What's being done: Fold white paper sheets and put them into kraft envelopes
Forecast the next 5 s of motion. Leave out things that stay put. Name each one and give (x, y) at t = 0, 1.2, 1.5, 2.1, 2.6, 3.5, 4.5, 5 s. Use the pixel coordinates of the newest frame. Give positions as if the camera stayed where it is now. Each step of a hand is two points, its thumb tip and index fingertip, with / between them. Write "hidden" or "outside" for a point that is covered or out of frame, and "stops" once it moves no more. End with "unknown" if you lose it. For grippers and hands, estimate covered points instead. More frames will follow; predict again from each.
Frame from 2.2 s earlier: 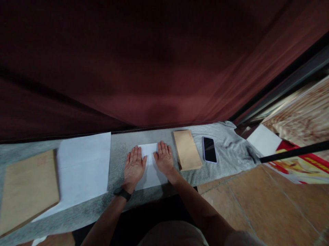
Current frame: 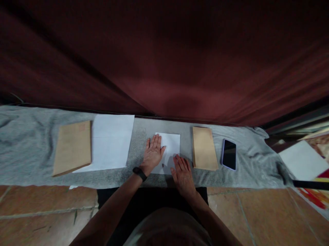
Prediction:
left hand: (164, 147)/(160, 137) (166, 146)/(167, 137) (165, 149)/(164, 139) (161, 162)/(162, 150) (153, 168)/(151, 154) (157, 184)/(159, 169) (158, 141)/(157, 134) (162, 137)/(159, 138)
right hand: (173, 169)/(172, 158) (169, 145)/(170, 137) (171, 144)/(173, 136) (167, 161)/(169, 150) (175, 165)/(178, 154) (170, 189)/(169, 173) (175, 147)/(177, 139) (177, 145)/(180, 137)

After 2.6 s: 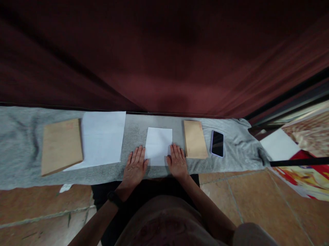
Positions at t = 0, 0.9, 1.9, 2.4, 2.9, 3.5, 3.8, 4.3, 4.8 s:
folded white paper sheet: (158, 146) (158, 146) (158, 146) (160, 147) (163, 122) (158, 147) stops
left hand: (147, 161)/(145, 148) (152, 175)/(153, 161) (151, 136)/(149, 129) (154, 131)/(152, 133) (150, 118)/(149, 118) (142, 169)/(151, 166) (159, 157)/(162, 147) (165, 141)/(165, 132) (153, 149)/(151, 139)
right hand: (168, 157)/(171, 146) (164, 178)/(163, 164) (167, 140)/(170, 132) (170, 139)/(172, 131) (175, 120)/(176, 122) (174, 165)/(165, 157) (172, 167)/(164, 158) (169, 167)/(164, 159) (169, 166)/(163, 159)

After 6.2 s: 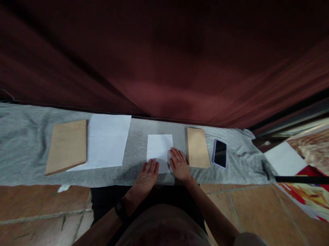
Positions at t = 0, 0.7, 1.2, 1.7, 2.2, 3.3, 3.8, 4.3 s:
left hand: (152, 173)/(158, 165) (149, 177)/(153, 174) (144, 174)/(150, 170) (147, 160)/(148, 162) (148, 154)/(147, 158) (149, 147)/(147, 149) (149, 146)/(147, 148) (149, 144)/(147, 147)
right hand: (171, 160)/(169, 151) (172, 174)/(166, 171) (174, 171)/(167, 168) (172, 159)/(171, 160) (172, 153)/(172, 156) (172, 148)/(174, 153) (171, 146)/(174, 150) (171, 144)/(174, 146)

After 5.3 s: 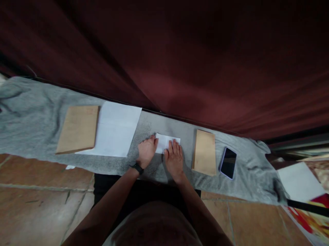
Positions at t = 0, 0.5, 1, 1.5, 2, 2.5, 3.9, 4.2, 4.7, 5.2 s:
left hand: (156, 139)/(153, 140) (158, 140)/(157, 139) (167, 151)/(168, 142) (165, 153)/(169, 142) (165, 153)/(170, 141) (163, 151)/(165, 140) (164, 147)/(163, 137) (163, 148)/(166, 138) (162, 148)/(159, 136) (159, 153)/(164, 146)
right hand: (166, 151)/(170, 142) (167, 151)/(170, 142) (169, 153)/(171, 143) (168, 147)/(167, 138) (163, 146)/(162, 138) (167, 147)/(167, 139) (173, 150)/(177, 141) (167, 148)/(169, 139) (172, 150)/(177, 141) (172, 151)/(178, 141)

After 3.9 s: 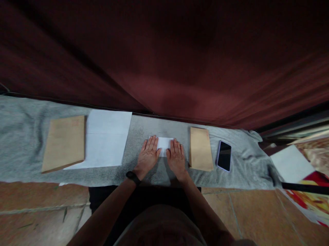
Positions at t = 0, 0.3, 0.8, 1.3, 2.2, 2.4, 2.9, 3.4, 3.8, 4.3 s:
folded white paper sheet: (163, 147) (163, 147) (163, 147) (163, 147) (154, 144) (158, 147) (161, 153) stops
left hand: (159, 150)/(157, 139) (158, 150)/(160, 140) (157, 151)/(153, 139) (155, 157)/(159, 148) (158, 155)/(157, 154) (145, 151)/(141, 147) (148, 158)/(148, 151) (148, 158)/(148, 152) (167, 157)/(166, 147) (162, 157)/(161, 145)
right hand: (169, 151)/(171, 141) (162, 150)/(163, 141) (168, 152)/(172, 142) (168, 152)/(172, 142) (167, 150)/(162, 150) (171, 150)/(168, 152) (175, 153)/(175, 147) (163, 155)/(164, 146) (163, 158)/(165, 147) (168, 157)/(172, 147)

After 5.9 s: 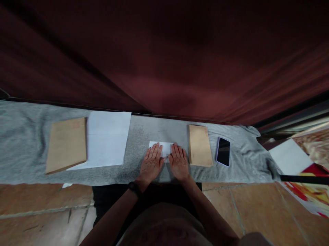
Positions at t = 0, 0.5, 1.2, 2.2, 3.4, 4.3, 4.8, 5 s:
left hand: (162, 159)/(161, 147) (164, 159)/(162, 147) (168, 157)/(170, 146) (167, 156)/(168, 145) (160, 160)/(157, 148) (161, 164)/(163, 151) (164, 169)/(167, 160) (162, 164)/(165, 155)
right hand: (171, 156)/(172, 146) (168, 160)/(167, 150) (171, 159)/(171, 150) (169, 160)/(169, 150) (169, 156)/(171, 146) (167, 164)/(170, 152) (169, 159)/(170, 150) (168, 156)/(169, 147)

